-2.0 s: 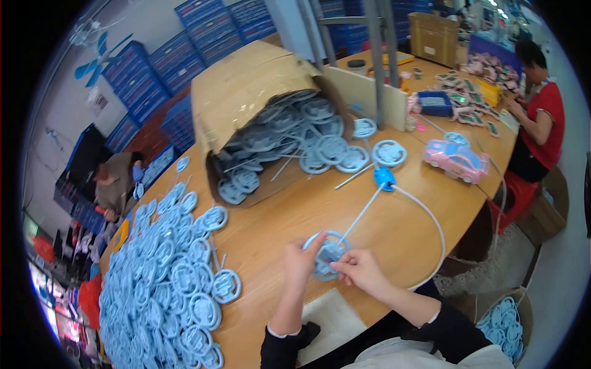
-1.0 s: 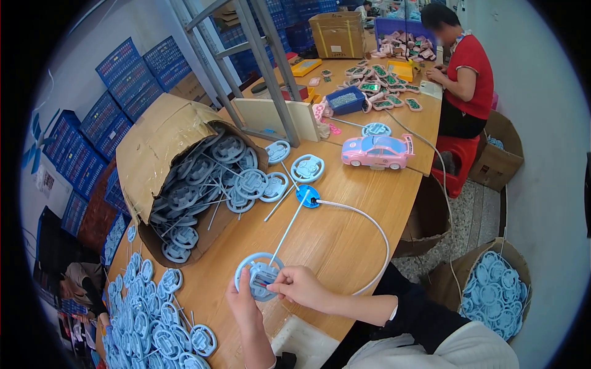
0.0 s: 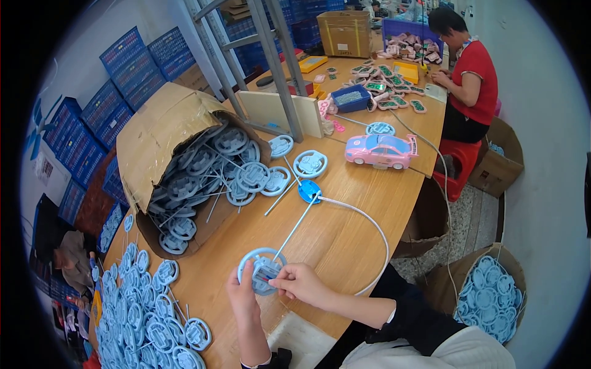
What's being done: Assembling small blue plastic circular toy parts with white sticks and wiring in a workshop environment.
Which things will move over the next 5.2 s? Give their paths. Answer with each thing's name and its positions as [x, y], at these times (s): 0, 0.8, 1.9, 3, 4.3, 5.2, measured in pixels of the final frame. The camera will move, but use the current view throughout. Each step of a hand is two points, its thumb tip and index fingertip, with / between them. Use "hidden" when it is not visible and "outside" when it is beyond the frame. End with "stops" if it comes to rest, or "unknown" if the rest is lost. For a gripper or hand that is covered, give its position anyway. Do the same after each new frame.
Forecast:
blue toy steering wheel with antenna: [263, 271] [269, 273] [265, 268] [265, 267] [272, 260] [273, 262]
white test cable with red and blue leads: [387, 254] [376, 258] [375, 261] [384, 260] [377, 260] [391, 259]
left hand: [248, 264]/[253, 263] [255, 263]/[260, 264] [249, 262]/[256, 263] [247, 262]/[252, 261] [256, 262]/[263, 255] [256, 267]/[263, 260]
right hand: [271, 283]/[279, 287] [277, 284]/[284, 286] [273, 282]/[278, 285] [271, 281]/[276, 284] [278, 272]/[283, 275] [279, 274]/[283, 278]

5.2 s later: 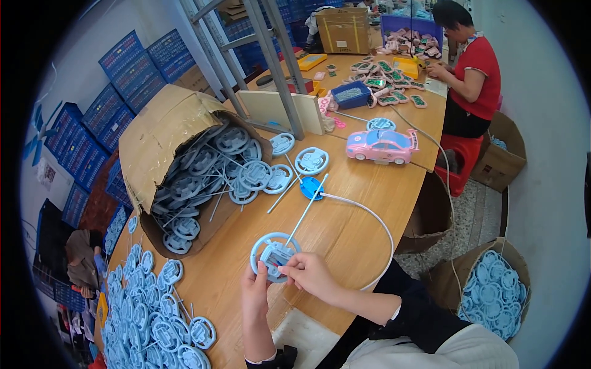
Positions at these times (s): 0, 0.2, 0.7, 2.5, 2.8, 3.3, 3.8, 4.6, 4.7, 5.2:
blue toy steering wheel with antenna: [276, 257] [279, 256] [235, 274] hidden hidden hidden hidden hidden hidden hidden
white test cable with red and blue leads: [392, 251] [397, 248] [385, 240] [344, 314] stops
left hand: [259, 263]/[266, 256] [263, 261]/[269, 254] [214, 286]/[226, 279] [251, 221]/[243, 216] [255, 218]/[247, 212] [261, 224]/[251, 218] [259, 223]/[255, 223] [208, 217]/[204, 219] [211, 216]/[207, 218] [223, 214]/[218, 220]
right hand: [282, 269]/[287, 273] [285, 267]/[291, 272] [313, 259]/[317, 259] [253, 333]/[252, 323] [255, 339]/[263, 332] [234, 315]/[240, 315] [254, 312]/[256, 307] [260, 332]/[258, 324] [263, 336]/[261, 327] [268, 331]/[268, 318]

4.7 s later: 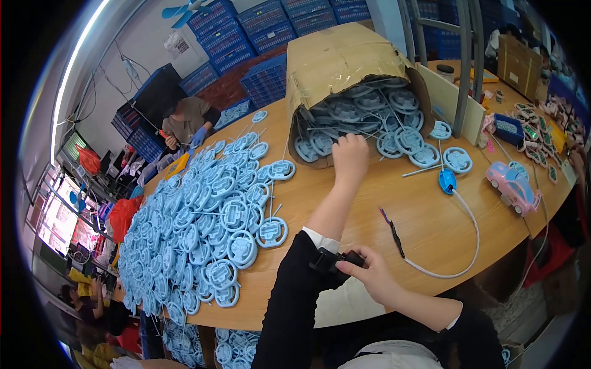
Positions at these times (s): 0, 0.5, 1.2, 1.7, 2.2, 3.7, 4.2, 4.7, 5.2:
white test cable with red and blue leads: [457, 275] [457, 275] [457, 275] [457, 275] [457, 275] [465, 272] [452, 246] [436, 251] [444, 246]
left hand: [362, 147]/[357, 147] [371, 152]/[364, 154] [359, 169]/[355, 169] [364, 173]/[359, 172] [328, 131]/[333, 135] [333, 187]/[336, 189] [346, 199]/[346, 200] [343, 203]/[343, 205] [346, 121]/[344, 125]
right hand: [341, 265]/[343, 257] [346, 265]/[352, 255] [328, 246]/[338, 253] [331, 232]/[341, 235] [333, 270]/[330, 258] [390, 230]/[401, 222] [381, 179]/[382, 180] [366, 185]/[364, 191] [371, 181]/[368, 187]

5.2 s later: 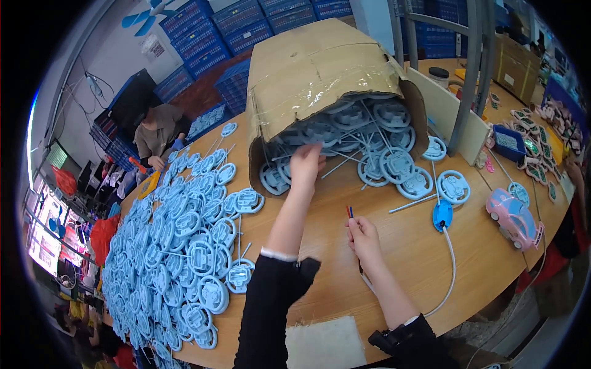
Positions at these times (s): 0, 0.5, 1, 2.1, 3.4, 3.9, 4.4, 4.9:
blue toy steering wheel with antenna: [319, 132] [320, 141] [278, 241] [299, 250] [301, 251] [297, 247] [297, 246] [302, 245]
left hand: [320, 144]/[318, 148] [317, 134]/[309, 138] [268, 236]/[266, 230] [279, 243]/[288, 242] [282, 245]/[294, 247] [277, 242]/[288, 244] [277, 242]/[288, 241] [284, 243]/[291, 238]
right hand: [351, 219]/[347, 225] [352, 222]/[348, 227] [314, 254]/[315, 263] [309, 262]/[310, 271] [309, 263]/[311, 269] [303, 260]/[307, 264] stops

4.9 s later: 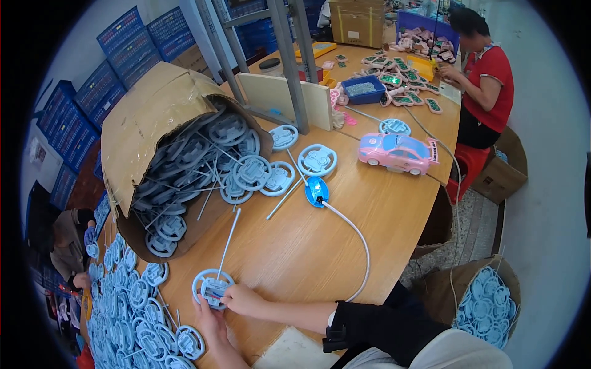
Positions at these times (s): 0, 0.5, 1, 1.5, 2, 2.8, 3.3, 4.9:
blue toy steering wheel with antenna: [214, 289] [214, 288] [210, 288] [139, 323] [124, 333] hidden hidden hidden
blue toy steering wheel with antenna: [161, 244] [161, 244] [161, 244] [161, 244] [161, 244] [170, 241] [208, 301] [222, 306]
white test cable with red and blue leads: [367, 275] [366, 274] [362, 271] [369, 263] [375, 262] [372, 269] [368, 269] [372, 266]
left hand: [198, 296]/[201, 288] [198, 296]/[201, 288] [197, 298]/[199, 290] [129, 334]/[133, 328] [106, 334]/[110, 332] [178, 242]/[158, 243] [188, 297]/[195, 293] [204, 301]/[208, 298]
right hand: [222, 298]/[229, 301] [222, 295]/[228, 300] [221, 298]/[228, 302] [237, 292]/[240, 296] [241, 290]/[244, 294] [235, 292]/[239, 294] [228, 299]/[234, 304] [233, 308]/[242, 312]

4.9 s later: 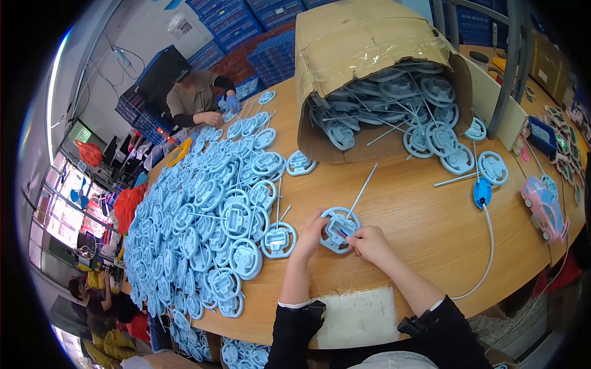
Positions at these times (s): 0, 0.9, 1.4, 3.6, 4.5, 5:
blue toy steering wheel with antenna: [338, 230] [337, 219] [336, 217] [340, 213] [187, 211] hidden
white test cable with red and blue leads: [480, 283] [457, 288] [455, 288] [453, 287] [481, 275] [488, 270]
left hand: [327, 215]/[332, 215] [321, 207]/[330, 209] [317, 208]/[326, 208] [321, 211]/[329, 208] [176, 216]/[183, 209] [199, 191]/[201, 188]
right hand: [349, 237]/[353, 247] [339, 229]/[343, 233] [339, 229]/[342, 232] [343, 224]/[346, 228] [358, 228]/[359, 235] [355, 230]/[356, 236]

